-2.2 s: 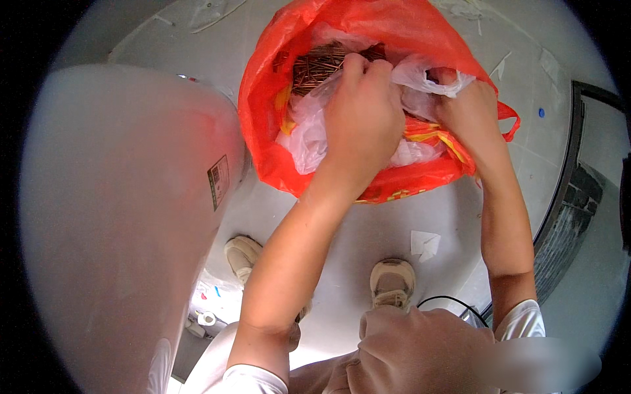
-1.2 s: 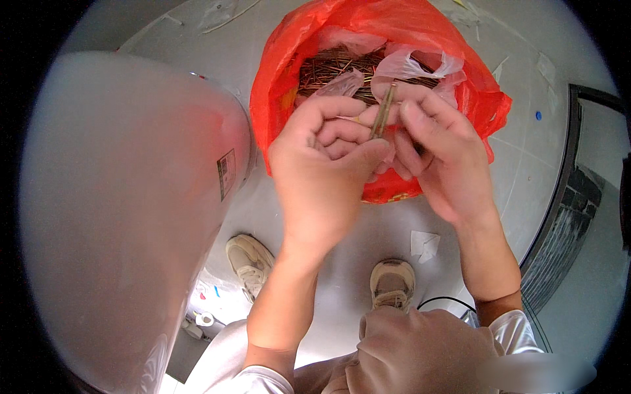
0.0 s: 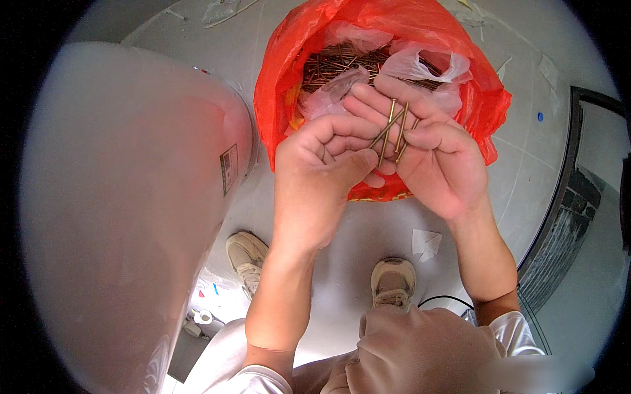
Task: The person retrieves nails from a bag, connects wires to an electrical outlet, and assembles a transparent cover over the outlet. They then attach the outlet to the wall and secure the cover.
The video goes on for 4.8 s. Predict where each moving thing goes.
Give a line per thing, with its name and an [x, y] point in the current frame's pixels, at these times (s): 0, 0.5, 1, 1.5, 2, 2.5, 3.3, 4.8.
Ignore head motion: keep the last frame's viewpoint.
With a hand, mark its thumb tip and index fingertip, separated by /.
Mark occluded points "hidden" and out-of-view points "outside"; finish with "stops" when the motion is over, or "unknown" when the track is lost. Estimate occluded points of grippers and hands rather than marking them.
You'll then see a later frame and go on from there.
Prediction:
long brass screw: [386, 130] [381, 132] [373, 141] [376, 129] [314, 116] hidden hidden [70, 310]
long brass screw: [401, 128] [389, 132] [381, 134] [383, 127] [320, 116] hidden hidden [49, 283]
left hand: [372, 151]/[376, 130] [369, 155]/[372, 135] [344, 155]/[366, 131] [363, 156]/[362, 124] [330, 139]/[318, 106] unknown
right hand: [421, 132]/[375, 80] [398, 127]/[370, 79] [394, 128]/[372, 89] [397, 117]/[372, 89] [386, 144]/[350, 119] unknown

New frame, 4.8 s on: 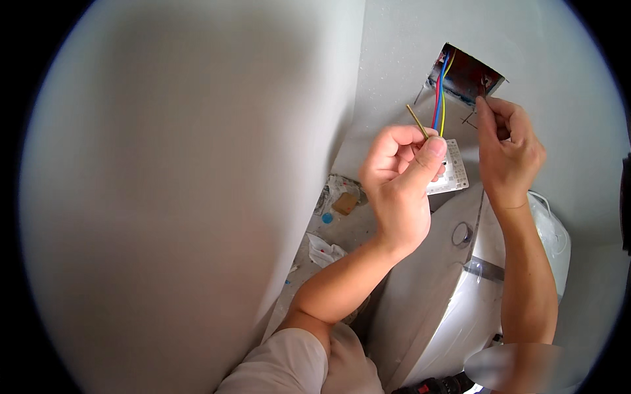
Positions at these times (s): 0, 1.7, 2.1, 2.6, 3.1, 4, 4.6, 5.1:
long brass screw: [418, 122] [376, 116] [373, 116] [368, 150] [401, 179] [363, 176] [332, 175] [343, 181]
long brass screw: [483, 90] [478, 80] [479, 80] [475, 77] [476, 77] [514, 183] [512, 181] [477, 168]
white wired electrical outlet: [447, 167] [447, 167] [447, 167] [447, 167] [436, 175] [433, 177] [410, 161] [417, 182]
left hand: [434, 141]/[428, 134] [391, 127]/[394, 132] [388, 127]/[390, 133] [370, 161]/[375, 152] [425, 175]/[417, 149] [412, 191]/[404, 170] [354, 171]/[364, 200] [389, 193]/[388, 172]
right hand: [482, 104]/[488, 108] [478, 96]/[486, 113] [477, 96]/[486, 112] [476, 98]/[486, 111] [475, 97]/[484, 109] [529, 210]/[538, 211] [535, 225]/[532, 214] [523, 172]/[512, 160]

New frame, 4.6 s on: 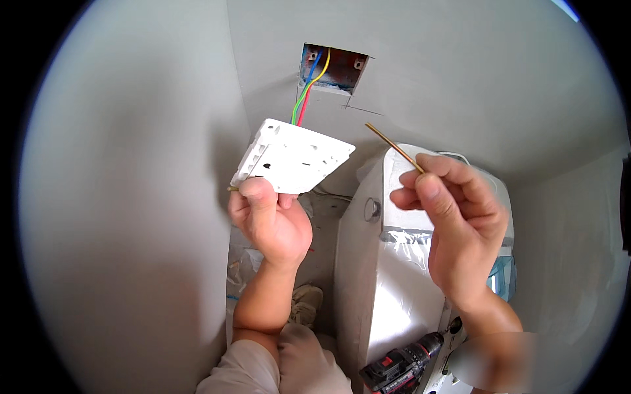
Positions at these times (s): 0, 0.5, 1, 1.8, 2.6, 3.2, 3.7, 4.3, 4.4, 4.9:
long brass screw: [234, 188] [252, 192] [311, 247] [444, 282] [435, 298] [428, 310] stops
long brass screw: [395, 148] [359, 146] [520, 273] [445, 274] stops
white wired electrical outlet: [292, 158] [307, 174] [331, 158] stops
transparent blue outlet cover: [501, 278] [501, 278] [501, 278] [507, 287] outside hidden hidden hidden hidden outside
white square gasket frame: hidden hidden hidden hidden [526, 389] hidden hidden outside outside outside
small white foam square: hidden hidden hidden hidden [526, 389] hidden hidden outside outside outside
left hand: [245, 180]/[265, 204] [280, 191]/[280, 173] [346, 220]/[331, 216] [419, 281]/[431, 272] outside/[555, 350] unknown
right hand: [429, 181]/[427, 171] [404, 136]/[391, 128] [533, 286]/[535, 280] [478, 296]/[504, 274] [539, 383]/[528, 362] unknown

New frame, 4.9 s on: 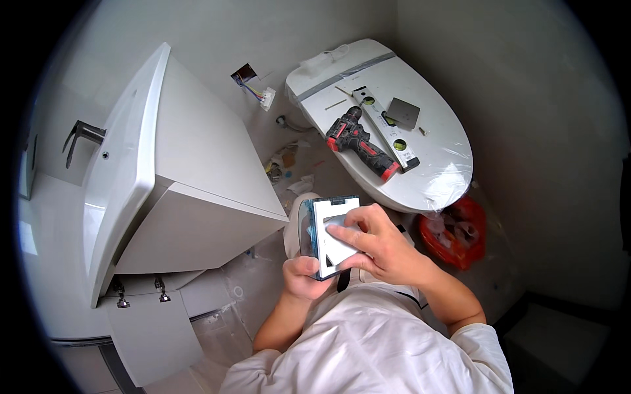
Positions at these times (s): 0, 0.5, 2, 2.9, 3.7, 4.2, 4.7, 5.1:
transparent blue outlet cover: [331, 237] [329, 223] [324, 262] [330, 268] stops
white square gasket frame: [337, 236] [333, 223] [361, 240] [331, 239] [344, 241] [368, 239] [368, 251] [370, 243]
small white foam square: [339, 242] [408, 229] hidden hidden hidden hidden hidden hidden
white adhesive backing paper: hidden hidden hidden hidden hidden hidden [387, 245] [400, 238]
left hand: [312, 266]/[336, 214] [297, 242]/[327, 197] [304, 255]/[324, 246] [342, 266]/[330, 251] [364, 271]/[362, 259] [364, 267]/[360, 254] [342, 242]/[346, 242] [330, 240]/[333, 238]
right hand: [343, 265]/[337, 232] [423, 228]/[421, 209] [392, 244]/[380, 244] [366, 259]/[366, 249] [375, 268]/[378, 264] [378, 264]/[382, 259] [403, 256]/[404, 251] [424, 235]/[418, 235]

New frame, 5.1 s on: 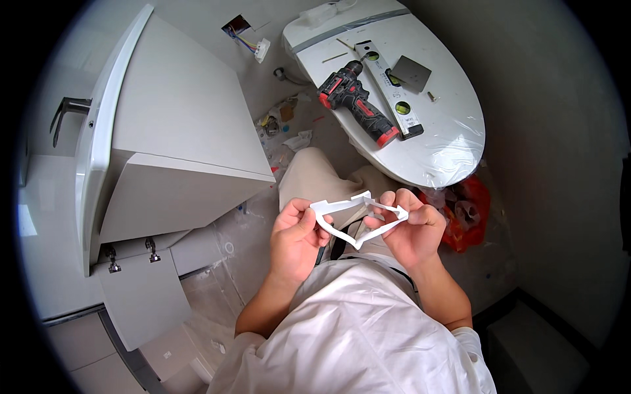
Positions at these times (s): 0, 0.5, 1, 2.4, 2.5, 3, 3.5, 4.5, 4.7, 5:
transparent blue outlet cover: [305, 242] [305, 242] [305, 242] [305, 242] [305, 242] [305, 242] [307, 237] [318, 213] [323, 218] [330, 229]
white square gasket frame: [353, 219] [349, 216] [353, 237] [313, 245] [302, 244] [344, 225] [380, 213] [416, 219] [411, 228] [427, 231]
white adhesive backing paper: [388, 217] [378, 205] [380, 205] [380, 227] [402, 220] hidden hidden hidden hidden hidden
left hand: [309, 210]/[313, 207] [318, 230]/[318, 224] [330, 231]/[327, 228] [299, 216]/[307, 217] [285, 216]/[295, 216] [347, 262]/[346, 257] [302, 239]/[293, 217] [323, 230]/[285, 181] [321, 223]/[295, 188] [315, 212]/[305, 202]
right hand: [416, 217]/[410, 216] [379, 210]/[380, 191] [391, 214]/[386, 213] [397, 231]/[396, 228] [416, 237]/[418, 237] [377, 228]/[368, 231] [389, 221]/[390, 210] [431, 207]/[424, 205] stops

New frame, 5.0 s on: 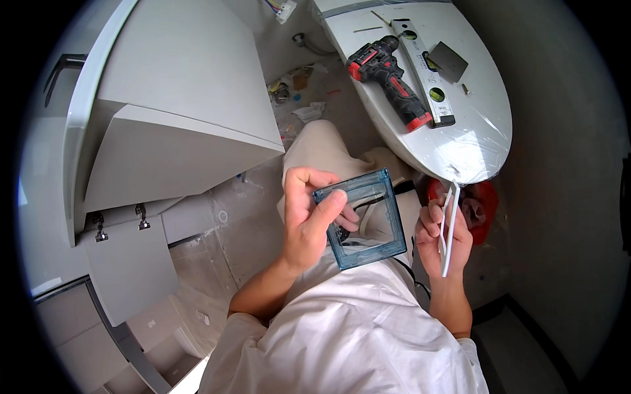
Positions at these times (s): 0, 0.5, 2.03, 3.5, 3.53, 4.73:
transparent blue outlet cover: [361, 219] [367, 223] [401, 250] [393, 214] stops
white square gasket frame: [449, 229] [427, 233] [436, 188] [388, 228] stops
left hand: [336, 194]/[324, 180] [334, 198]/[328, 188] [369, 252]/[374, 214] [351, 208]/[367, 184] [351, 205]/[367, 184] [348, 197]/[366, 185]
right hand: [452, 204]/[445, 204] [433, 205]/[426, 211] [441, 177]/[432, 180] [418, 217]/[415, 218] stops

